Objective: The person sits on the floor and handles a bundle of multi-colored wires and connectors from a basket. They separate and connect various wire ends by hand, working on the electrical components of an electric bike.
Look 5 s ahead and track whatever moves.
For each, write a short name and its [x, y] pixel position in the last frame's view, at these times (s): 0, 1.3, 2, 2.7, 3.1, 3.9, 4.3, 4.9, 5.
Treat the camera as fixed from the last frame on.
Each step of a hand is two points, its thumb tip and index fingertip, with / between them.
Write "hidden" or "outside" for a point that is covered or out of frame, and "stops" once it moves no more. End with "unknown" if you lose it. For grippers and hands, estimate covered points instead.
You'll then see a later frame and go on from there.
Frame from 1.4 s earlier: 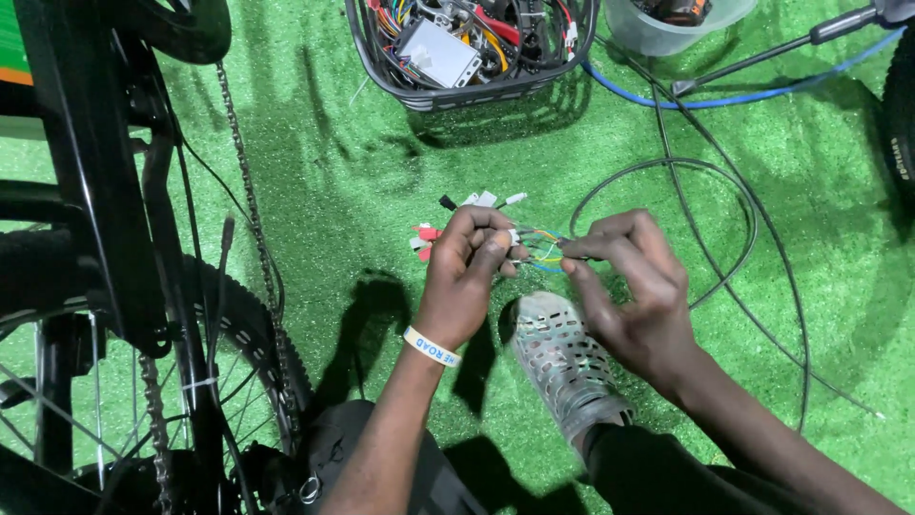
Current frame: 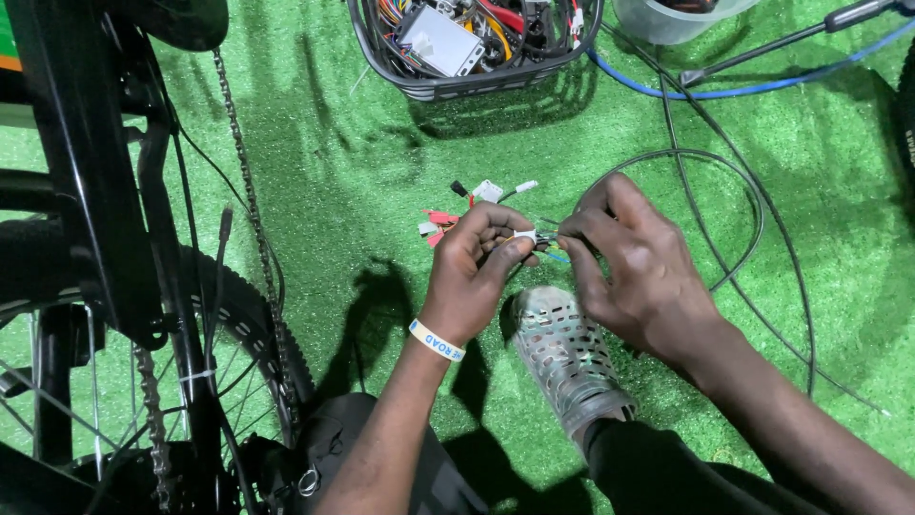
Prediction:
multi-colored wire bundle with connectors: [520, 237] [528, 243] [541, 257] [531, 251] [525, 249] [524, 257] stops
left hand: [528, 248]/[527, 229] [535, 249]/[533, 233] [554, 264]/[550, 248] [541, 260]/[536, 238] [536, 259]/[528, 238] [533, 261]/[527, 255] [526, 273]/[524, 263] [516, 270]/[523, 262] [514, 272]/[521, 264]
right hand: [572, 245]/[567, 235] [566, 252]/[565, 251] [568, 257]/[560, 263] [576, 246]/[569, 227] [578, 268]/[553, 219] [579, 257]/[562, 256] [577, 270]/[565, 259] [573, 270]/[579, 251] [573, 269]/[580, 250]

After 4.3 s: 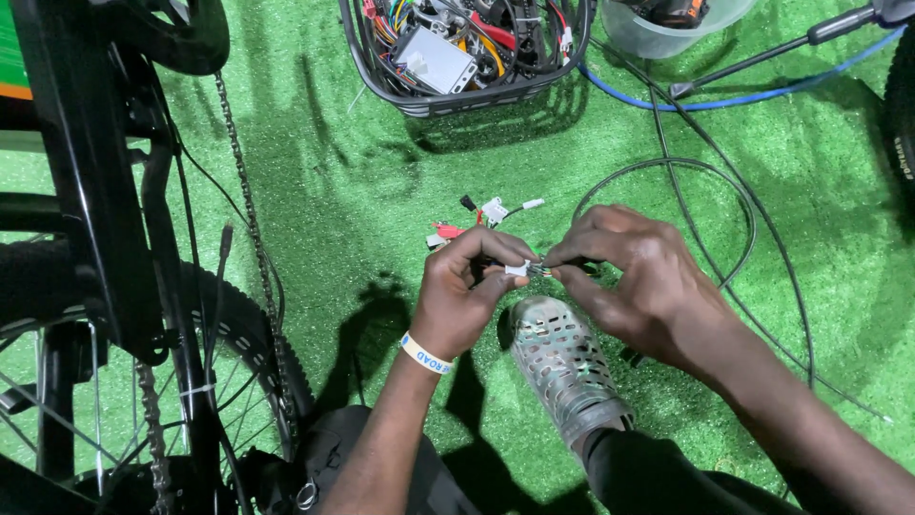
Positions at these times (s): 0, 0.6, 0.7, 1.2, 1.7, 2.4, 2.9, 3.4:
multi-colored wire bundle with connectors: [515, 267] [514, 269] [514, 270] [516, 272] [520, 274] [527, 283] [534, 290] [525, 277]
left hand: [517, 282]/[515, 272] [508, 279]/[514, 271] [506, 281]/[512, 273] [506, 281]/[514, 272] [508, 284]/[517, 275] [519, 289]/[529, 280] [541, 288]/[539, 289] [530, 291]/[526, 270]
right hand: [567, 278]/[555, 267] [562, 278]/[568, 259] [562, 277]/[569, 258] [564, 286]/[611, 314] [560, 287]/[563, 262] [569, 293]/[575, 295] [574, 296]/[574, 299] [564, 288]/[574, 278]

